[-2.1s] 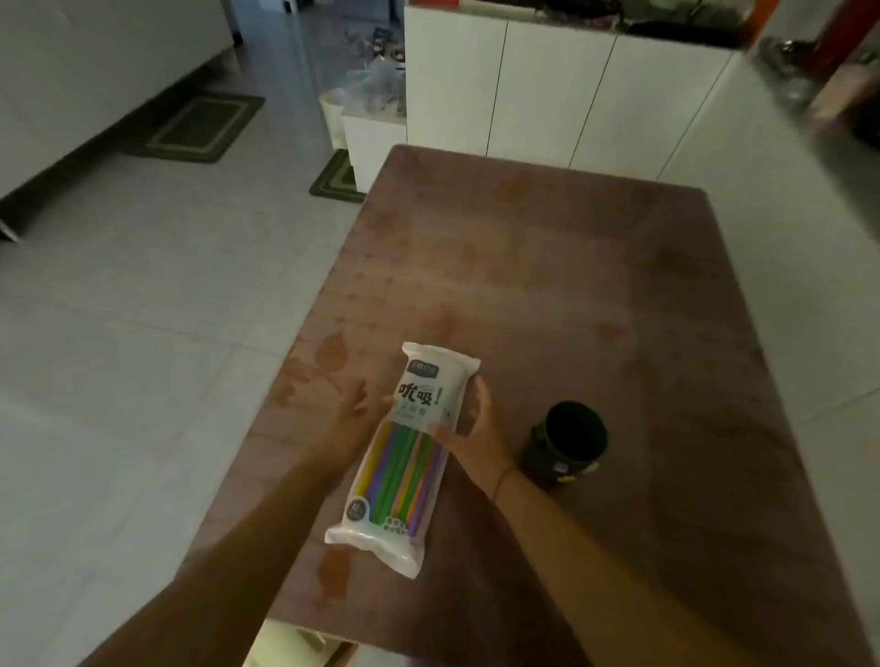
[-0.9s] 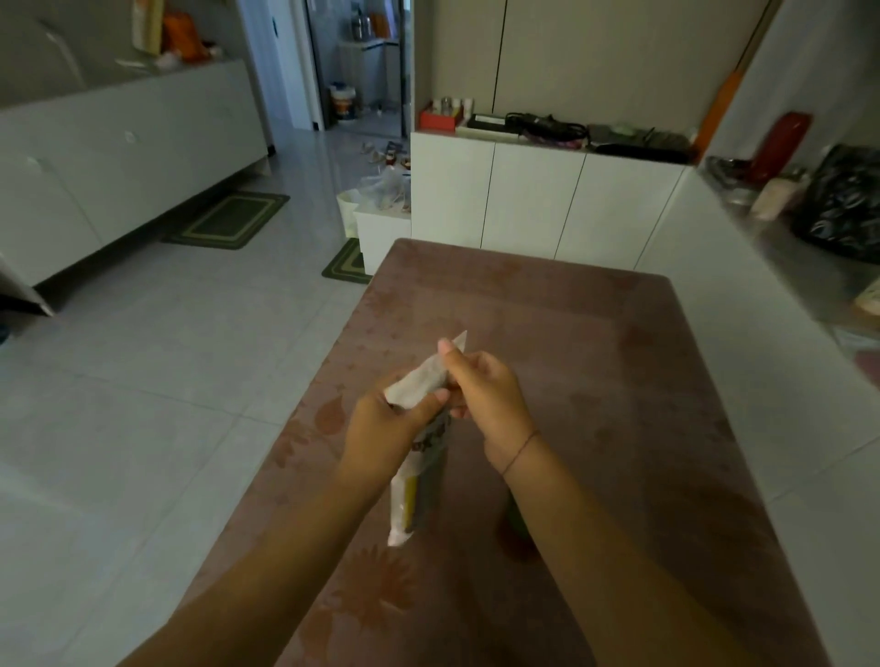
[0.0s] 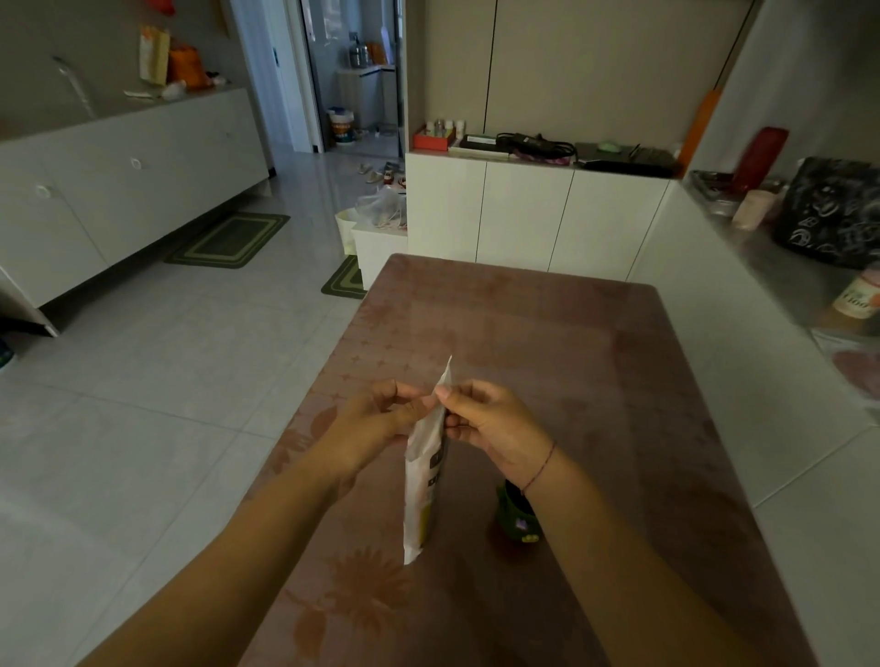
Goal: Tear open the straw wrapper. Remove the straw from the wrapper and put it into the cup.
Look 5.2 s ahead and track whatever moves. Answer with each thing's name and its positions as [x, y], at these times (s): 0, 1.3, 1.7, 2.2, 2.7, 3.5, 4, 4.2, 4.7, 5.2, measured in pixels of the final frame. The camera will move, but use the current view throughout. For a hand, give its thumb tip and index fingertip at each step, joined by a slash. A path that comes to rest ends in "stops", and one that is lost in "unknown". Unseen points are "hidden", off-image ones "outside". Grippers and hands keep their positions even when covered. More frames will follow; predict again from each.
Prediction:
white plastic straw package: [425, 461] [436, 454] [445, 448] [463, 447] [480, 434] [427, 372] [415, 404] [419, 410] [413, 401] [395, 404]
left hand: [435, 395]/[435, 399] [398, 371]/[400, 385] [436, 383]/[435, 394] [443, 378]/[436, 395] [440, 443]/[490, 477] [475, 403]/[461, 375] [441, 412]/[432, 389] [445, 419]/[437, 392] [442, 402]/[435, 381] [417, 399]/[407, 382]
right hand: [437, 388]/[435, 396] [486, 399]/[485, 411] [471, 401]/[482, 389] [519, 414]/[493, 394] [527, 401]/[515, 397] [558, 421]/[520, 405] [557, 412]/[550, 413] [567, 407]/[545, 407] [568, 420]/[560, 418] [588, 409]/[577, 415]

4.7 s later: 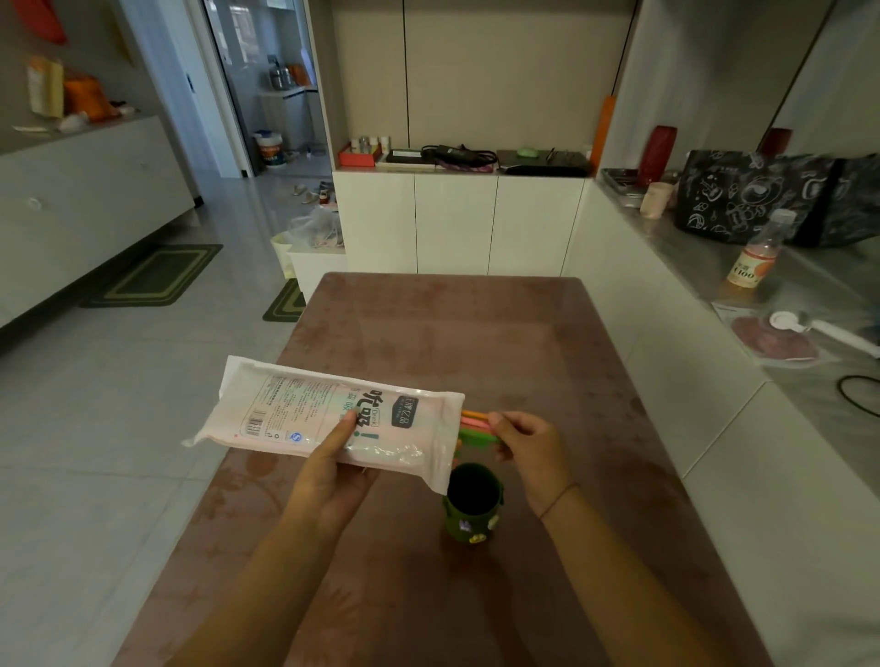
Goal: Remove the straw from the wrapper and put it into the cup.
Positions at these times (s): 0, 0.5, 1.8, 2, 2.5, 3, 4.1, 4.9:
white plastic straw package: [334, 419] [318, 425] [321, 443] [312, 447] [263, 461] [297, 452] [306, 454] [327, 435]
bunch of pink, orange and green straws: [478, 422] [472, 413] [478, 392] [483, 390] [529, 405] [559, 421] [508, 445] [493, 446]
left hand: [363, 417]/[357, 396] [339, 418]/[330, 402] [346, 433]/[336, 427] [336, 434]/[329, 426] [291, 440]/[285, 439] [325, 435]/[319, 432] [333, 439]/[326, 433] [355, 425]/[344, 412]
right hand: [491, 416]/[485, 415] [509, 403]/[500, 410] [486, 395]/[475, 388] [502, 394]/[494, 389] [577, 389]/[572, 387] [591, 402]/[585, 401] [512, 440]/[516, 434] [445, 427]/[443, 422]

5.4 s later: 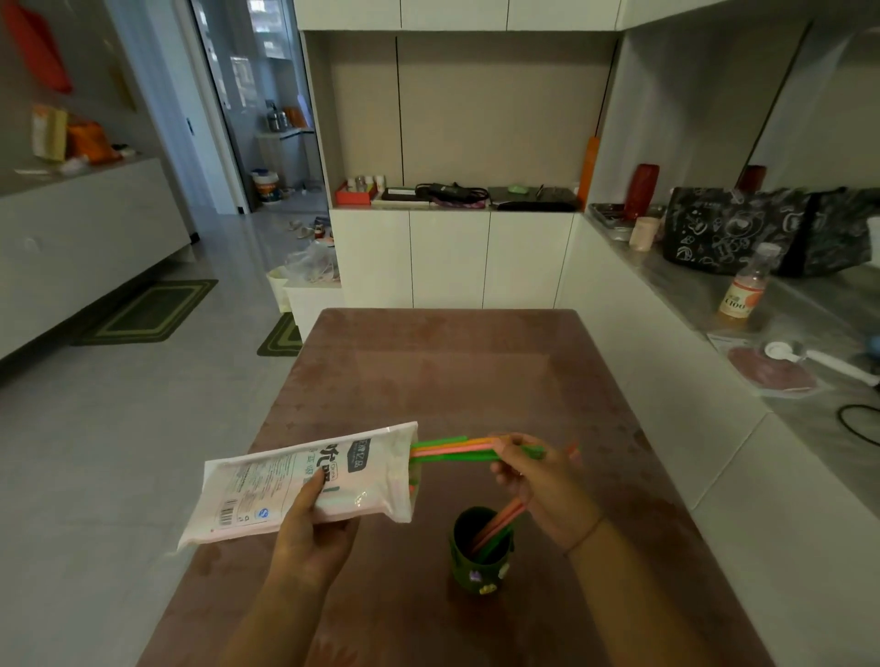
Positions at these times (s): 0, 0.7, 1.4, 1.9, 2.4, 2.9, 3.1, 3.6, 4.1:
white plastic straw package: [305, 484] [321, 485] [275, 504] [298, 498] [315, 495] [320, 494] [325, 491] [326, 451] [300, 444]
bunch of mostly green straws: [474, 448] [512, 445] [551, 446] [565, 460] [569, 456] [515, 492] [523, 495] stops
left hand: [330, 470]/[319, 459] [346, 471]/[336, 458] [306, 483]/[299, 475] [327, 479]/[320, 474] [342, 478]/[335, 472] [345, 478]/[337, 471] [353, 477]/[343, 469] [371, 460]/[359, 436] [349, 458]/[337, 432]
right hand: [494, 446]/[487, 442] [500, 426]/[496, 433] [561, 418]/[560, 424] [564, 433]/[564, 448] [563, 426]/[564, 440] [526, 447]/[537, 443] [559, 423]/[572, 409] [478, 466]/[443, 464] [460, 477]/[439, 479]

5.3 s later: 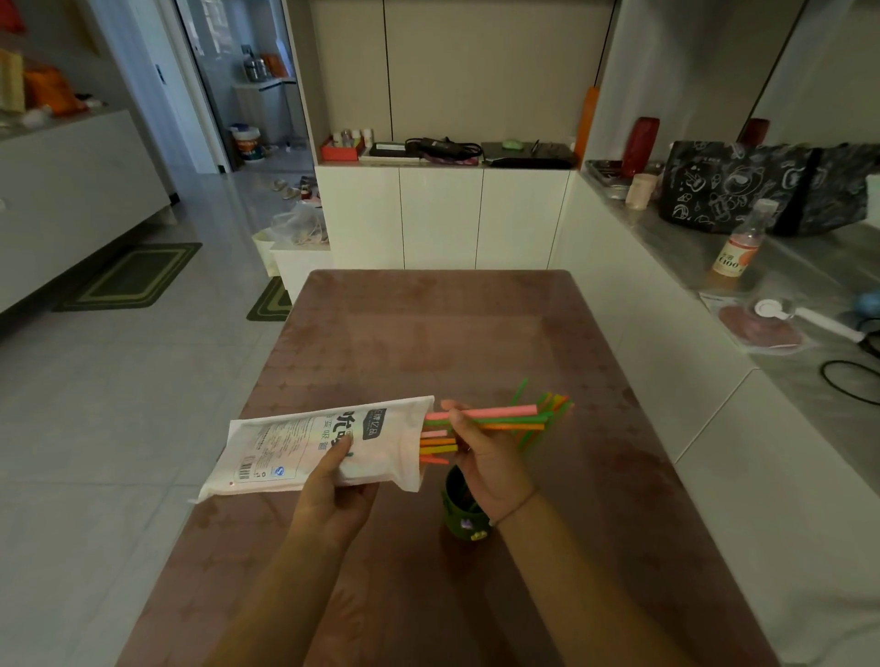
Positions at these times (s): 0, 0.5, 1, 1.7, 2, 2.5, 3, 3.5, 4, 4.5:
white plastic straw package: [323, 447] [267, 461] [313, 453] [324, 445] [320, 433] [282, 442] [321, 443] [268, 453] [296, 451] [308, 450]
small bunch of pink, green and orange straws: [488, 418] [545, 405] [515, 449] [511, 451] hidden hidden hidden hidden hidden hidden
bunch of pink, green and orange straws: hidden hidden hidden hidden [447, 440] [442, 421] [486, 418] [528, 407] [512, 436] [499, 454]
left hand: [358, 437]/[345, 426] [307, 441]/[299, 433] [350, 440]/[340, 433] [356, 435]/[345, 425] [362, 427]/[346, 411] [323, 429]/[310, 416] [357, 434]/[344, 420] [312, 436]/[301, 426] [338, 438]/[328, 429] [346, 439]/[332, 427]
right hand: [449, 411]/[439, 405] [542, 393]/[535, 391] [504, 440]/[508, 433] [501, 448]/[507, 464] [456, 422]/[457, 430] [487, 411]/[481, 407] [450, 412]/[440, 410] [541, 385]/[540, 392] [498, 425]/[511, 438] [522, 403]/[519, 406]

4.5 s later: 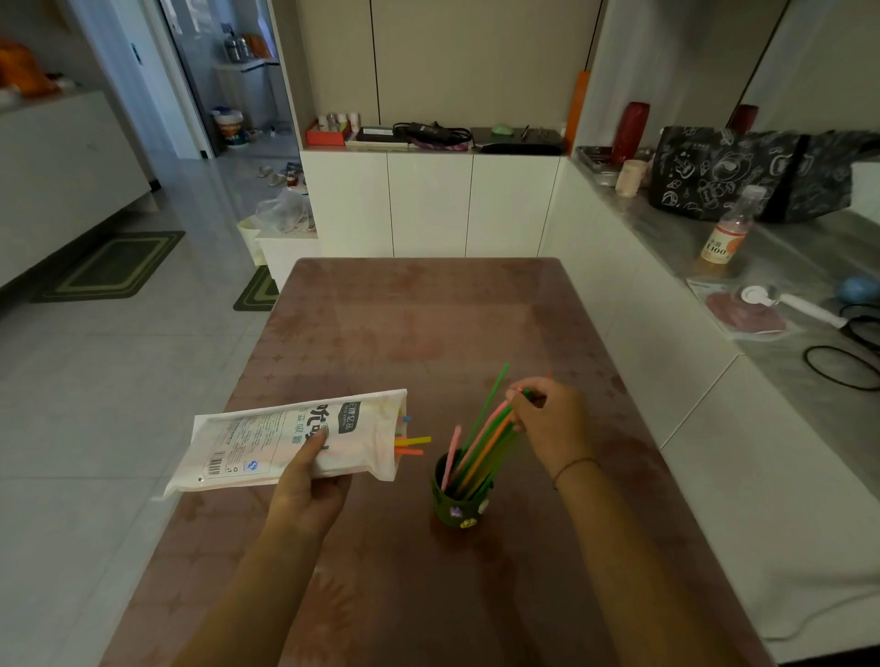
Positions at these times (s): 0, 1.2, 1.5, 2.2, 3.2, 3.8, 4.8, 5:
white plastic straw package: [294, 441] [268, 363] [267, 367] [279, 426] [284, 428] [246, 450] [272, 446] [280, 444]
bunch of pink, yellow and green straws: hidden [432, 432] [432, 428] [430, 399] [470, 394] [525, 374] [499, 435] [501, 438]
left hand: [333, 430]/[319, 418] [339, 381]/[319, 351] [332, 383]/[312, 354] [317, 411]/[306, 401] [325, 417]/[312, 404] [292, 430]/[280, 423] [314, 431]/[302, 419] [322, 430]/[311, 419]
right hand: [511, 391]/[508, 394] [447, 391]/[410, 392] [434, 399]/[412, 393] [463, 377]/[460, 379] [469, 376]/[458, 380] [562, 337]/[553, 342] [509, 377]/[516, 372] [522, 378]/[517, 381]

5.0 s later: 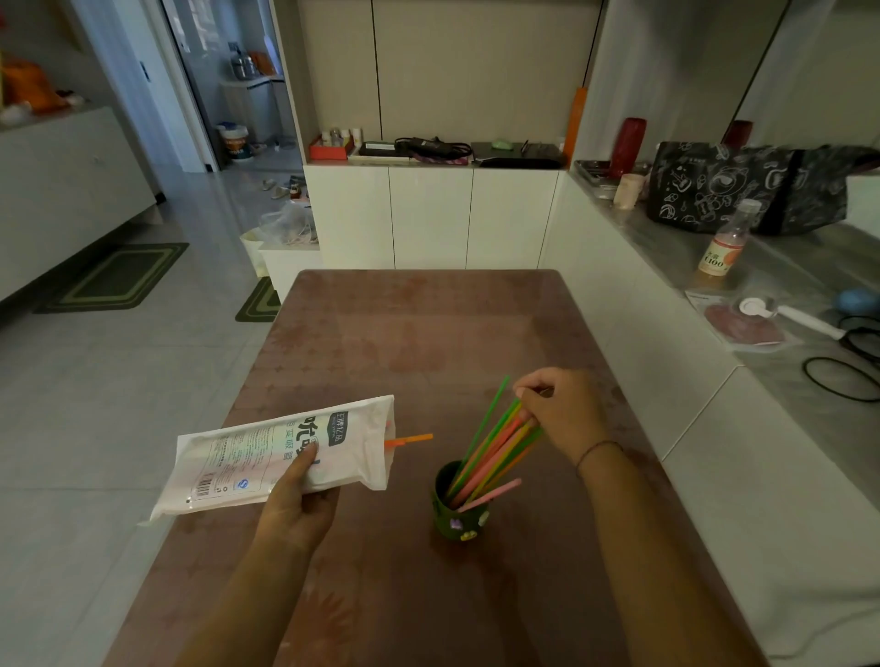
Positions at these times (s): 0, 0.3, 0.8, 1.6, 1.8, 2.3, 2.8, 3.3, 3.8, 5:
white plastic straw package: [280, 455] [291, 447] [268, 408] [258, 393] [262, 429] [259, 436] [307, 428] [260, 448] [295, 435] [272, 449]
bunch of mostly orange straws: hidden hidden hidden [421, 439] [409, 431] [416, 410] [448, 397] [462, 384] [474, 385] [493, 440]
left hand: [323, 441]/[312, 430] [330, 437]/[319, 424] [322, 405]/[301, 382] [320, 404]/[300, 383] [312, 419]/[293, 403] [300, 419]/[287, 411] [330, 413]/[326, 402] [298, 424]/[289, 419] [334, 425]/[324, 418] [313, 435]/[303, 428]
right hand: [521, 389]/[516, 392] [523, 397]/[513, 393] [435, 378]/[433, 369] [429, 408]/[406, 408] [413, 402]/[402, 412] [449, 396]/[449, 396] [420, 394]/[413, 396] [489, 361]/[489, 371] [449, 381]/[449, 382] [508, 384]/[513, 381]

